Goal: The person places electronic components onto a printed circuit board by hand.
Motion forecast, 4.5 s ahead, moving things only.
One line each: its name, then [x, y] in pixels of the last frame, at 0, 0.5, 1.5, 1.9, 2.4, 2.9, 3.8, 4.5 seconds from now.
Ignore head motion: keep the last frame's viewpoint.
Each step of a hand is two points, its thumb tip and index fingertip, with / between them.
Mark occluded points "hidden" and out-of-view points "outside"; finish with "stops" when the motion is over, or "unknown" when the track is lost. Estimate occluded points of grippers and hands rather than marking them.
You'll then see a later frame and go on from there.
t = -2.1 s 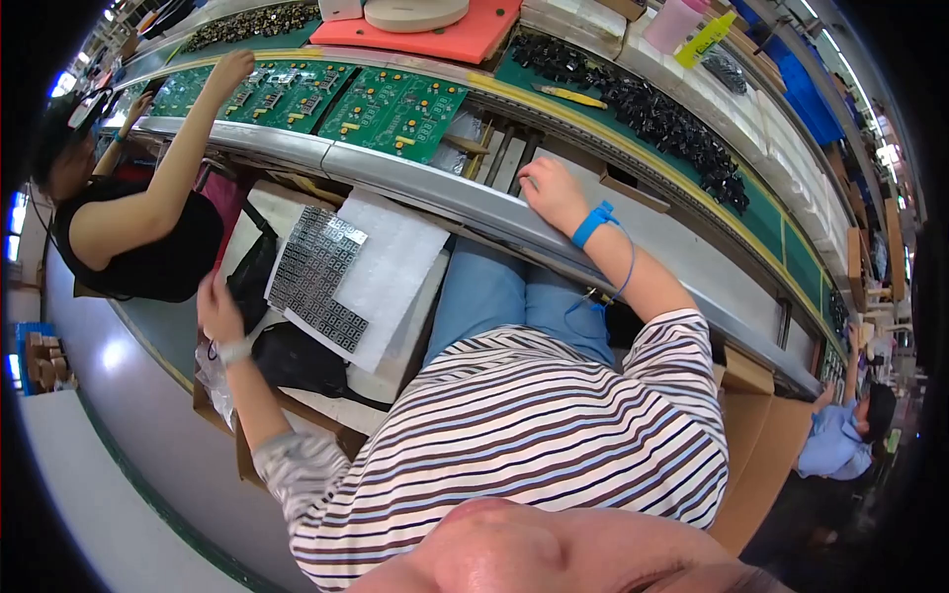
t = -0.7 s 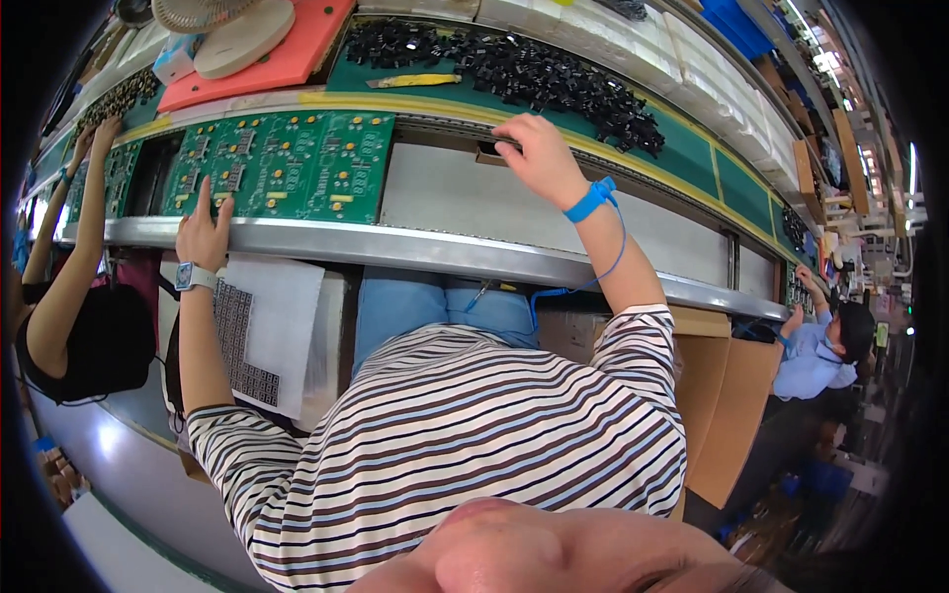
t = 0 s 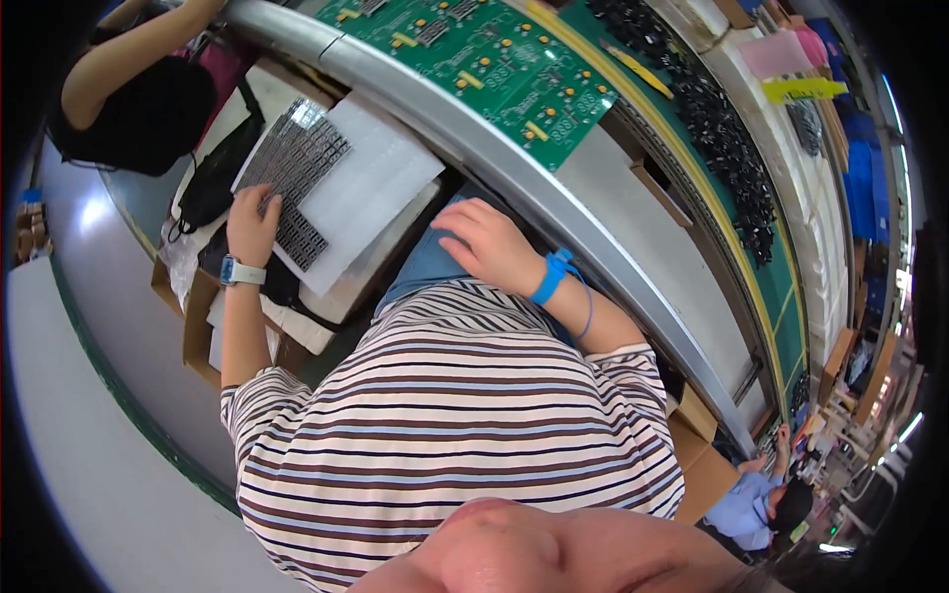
seven-segment display: hidden hidden hidden hidden [305, 245] [339, 205] [528, 145] [525, 147]
seven-segment display: hidden hidden hidden hidden [296, 253] [325, 212] [511, 149] [509, 150]
left hand: [276, 198]/[268, 188] [323, 265]/[299, 240] [311, 263]/[293, 240] [308, 253]/[288, 236] [307, 257]/[288, 240] [337, 227]/[326, 192] [509, 160]/[523, 122] [507, 162]/[521, 125]
right hand: [445, 245]/[437, 229] [336, 249]/[314, 235] [308, 250]/[303, 238] [307, 245]/[299, 228] [318, 255]/[308, 232] [588, 122]/[611, 100] [585, 133]/[607, 110] [585, 131]/[605, 107]

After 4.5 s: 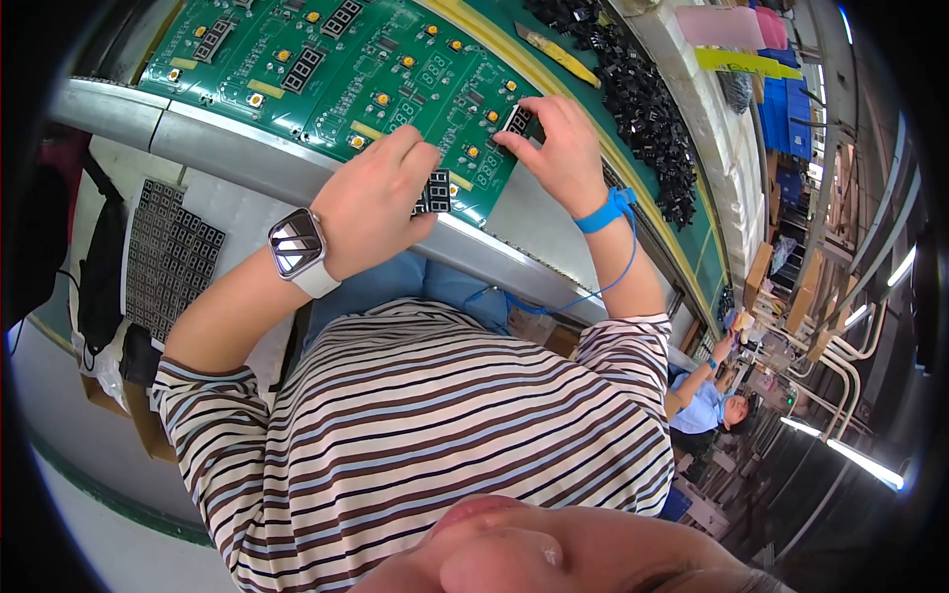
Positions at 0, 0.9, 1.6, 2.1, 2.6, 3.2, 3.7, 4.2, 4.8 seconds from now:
green circuit board: [430, 104] [485, 142] [519, 168] stops
seven-segment display: [517, 122] [521, 120] [559, 153] [600, 188] [577, 172] [584, 176] stops
seven-segment display: [439, 191] [445, 192] [429, 158] [493, 234] [511, 245] [519, 247] stops
seven-segment display: [421, 199] [429, 189] [411, 160] [476, 232] [492, 248] [505, 255] [506, 254] [507, 253] hidden
left hand: [420, 211]/[431, 166] [429, 205]/[446, 173] [422, 175]/[426, 140] [476, 249]/[495, 216] [492, 261]/[508, 223] [499, 265]/[514, 227] stops
right hand: [500, 138]/[523, 105] [499, 137]/[523, 106] [541, 167]/[562, 137] [588, 202]/[614, 177] [570, 190]/[586, 157] [578, 194]/[590, 162] stops

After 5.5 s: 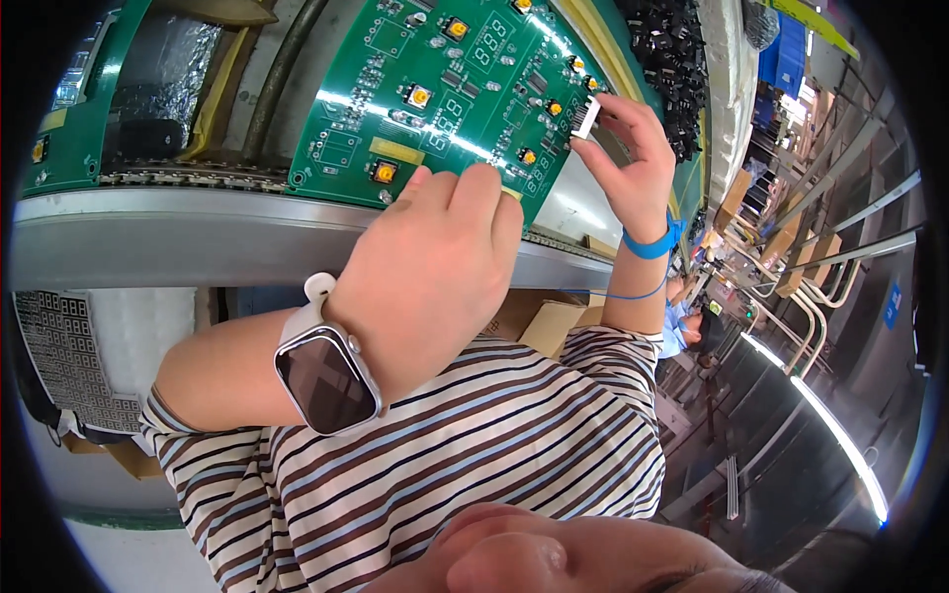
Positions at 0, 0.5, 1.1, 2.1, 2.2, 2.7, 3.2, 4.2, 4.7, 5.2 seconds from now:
seven-segment display: hidden hidden hidden [537, 201] [550, 179] [538, 166] [539, 163] [516, 140] [517, 146] [548, 167]
seven-segment display: hidden hidden hidden [504, 223] [491, 212] [476, 203] [462, 196] [432, 165] [424, 174] hidden
left hand: [460, 266]/[488, 214] [458, 262]/[484, 209] [455, 258]/[477, 205] [493, 233]/[546, 176] [484, 221]/[545, 153] [468, 216]/[516, 139] [459, 212]/[502, 134] [434, 177]/[487, 109] [430, 187]/[474, 115] [466, 215]/[509, 146]
right hand: [571, 141]/[595, 98] [570, 143]/[593, 98] [563, 138]/[583, 96] [531, 221]/[552, 179] [535, 206]/[563, 158] [530, 189]/[551, 147] [528, 186]/[552, 143] [507, 163]/[519, 119] [506, 171]/[518, 126] [541, 194]/[563, 153]

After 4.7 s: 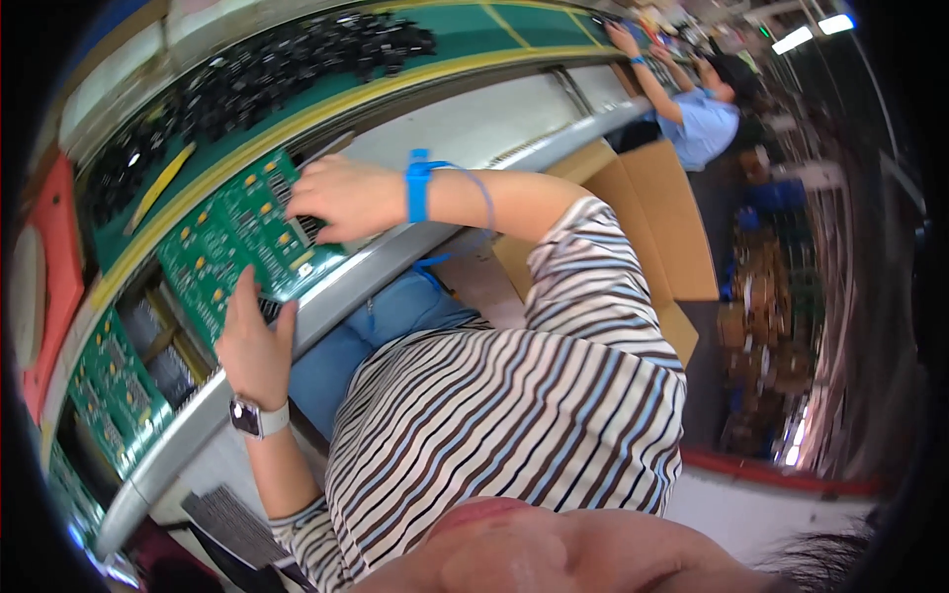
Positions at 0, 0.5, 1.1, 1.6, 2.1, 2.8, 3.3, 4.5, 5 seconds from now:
seven-segment display: [308, 225] [335, 207] [345, 210] [347, 205] [344, 203] [350, 200] [351, 200] hidden [318, 231]
seven-segment display: [268, 308] hidden hidden hidden hidden hidden hidden [334, 289] [273, 228]
left hand: [286, 305]/[247, 267] [308, 298]/[266, 257] [306, 303]/[271, 265] [314, 300]/[274, 259] [315, 299]/[275, 257] [317, 295]/[277, 255] [299, 290]/[277, 267] [340, 318]/[247, 259] [291, 498]/[265, 505]
right hand: [324, 240]/[293, 220] [357, 220]/[319, 198] [363, 222]/[325, 199] [362, 220]/[327, 199] [363, 218]/[324, 197] [365, 215]/[327, 193] [364, 214]/[328, 191] [340, 312]/[296, 316] [270, 252]/[246, 246]

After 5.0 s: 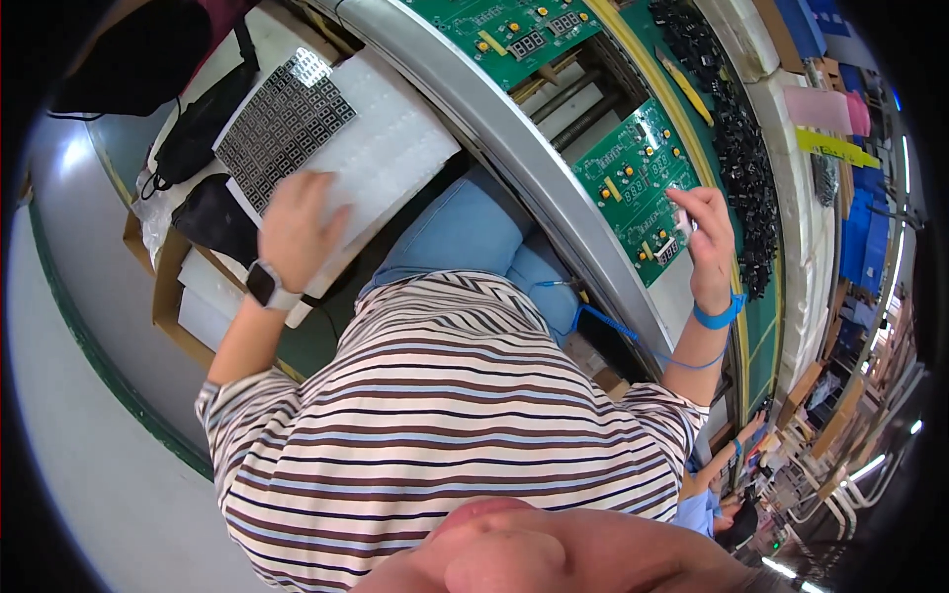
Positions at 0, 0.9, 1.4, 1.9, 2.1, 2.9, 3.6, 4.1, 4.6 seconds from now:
seven-segment display: [682, 222] [665, 169] [663, 173] [657, 169] [654, 172] [659, 179] stops
seven-segment display: hidden [277, 204] [275, 202] [500, 176] [583, 181] [637, 206] [634, 207] [632, 202] [637, 212]
left hand: [341, 209]/[329, 174] [284, 208]/[267, 186] [279, 209]/[270, 180] [481, 191]/[515, 146] [565, 199]/[611, 151] [581, 237]/[601, 194] [577, 246]/[589, 202] [570, 198]/[582, 146] [513, 99]/[505, 41]
right hand: [688, 235]/[672, 199] [660, 181]/[671, 153] [659, 183]/[670, 157] [660, 179]/[669, 157] [649, 182]/[662, 166] [630, 224]/[649, 197] [631, 224]/[647, 201] [635, 224]/[650, 197] [716, 182]/[729, 195]

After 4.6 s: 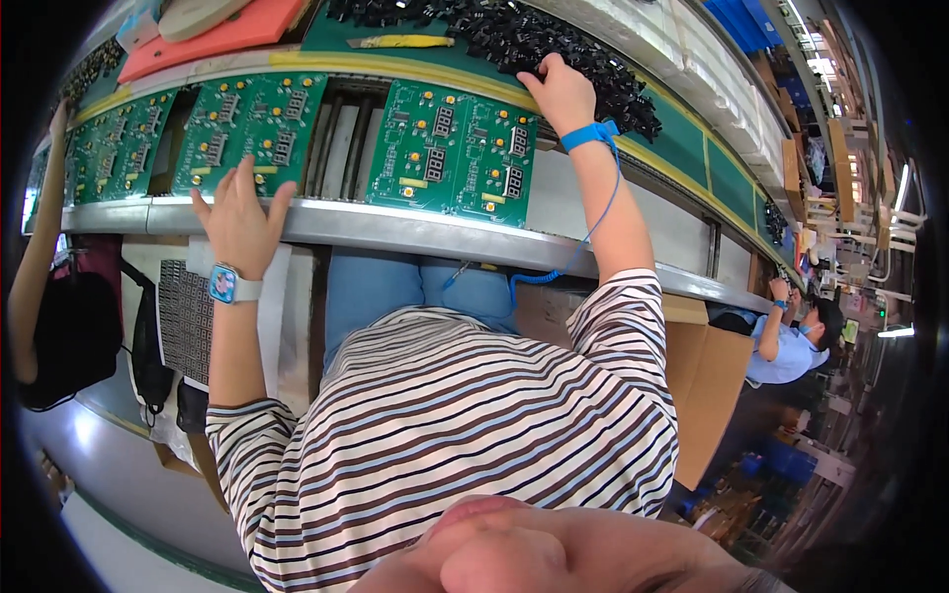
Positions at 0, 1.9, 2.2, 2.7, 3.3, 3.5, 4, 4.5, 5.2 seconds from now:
green circuit board: [249, 136] [369, 124] stops
small black component: hidden hidden [405, 38] [367, 85] [334, 121] [336, 121] [339, 124] [362, 133] hidden
small black component: hidden hidden hidden hidden hidden hidden [537, 78] [532, 90] [440, 147]
left hand: [287, 185]/[247, 155] [404, 22]/[400, 7] [414, 45]/[401, 27] [356, 101]/[371, 81] [317, 140]/[332, 127] [318, 140]/[334, 131] [318, 142]/[343, 119] [372, 106]/[386, 82] [407, 42]/[403, 24]
right hand: [519, 74]/[543, 73] [490, 163]/[487, 145] [487, 170]/[484, 155] [529, 94]/[532, 84] [532, 71]/[549, 75] [531, 71]/[547, 70] [534, 82]/[534, 76] [523, 94]/[530, 84] [447, 155]/[449, 149]

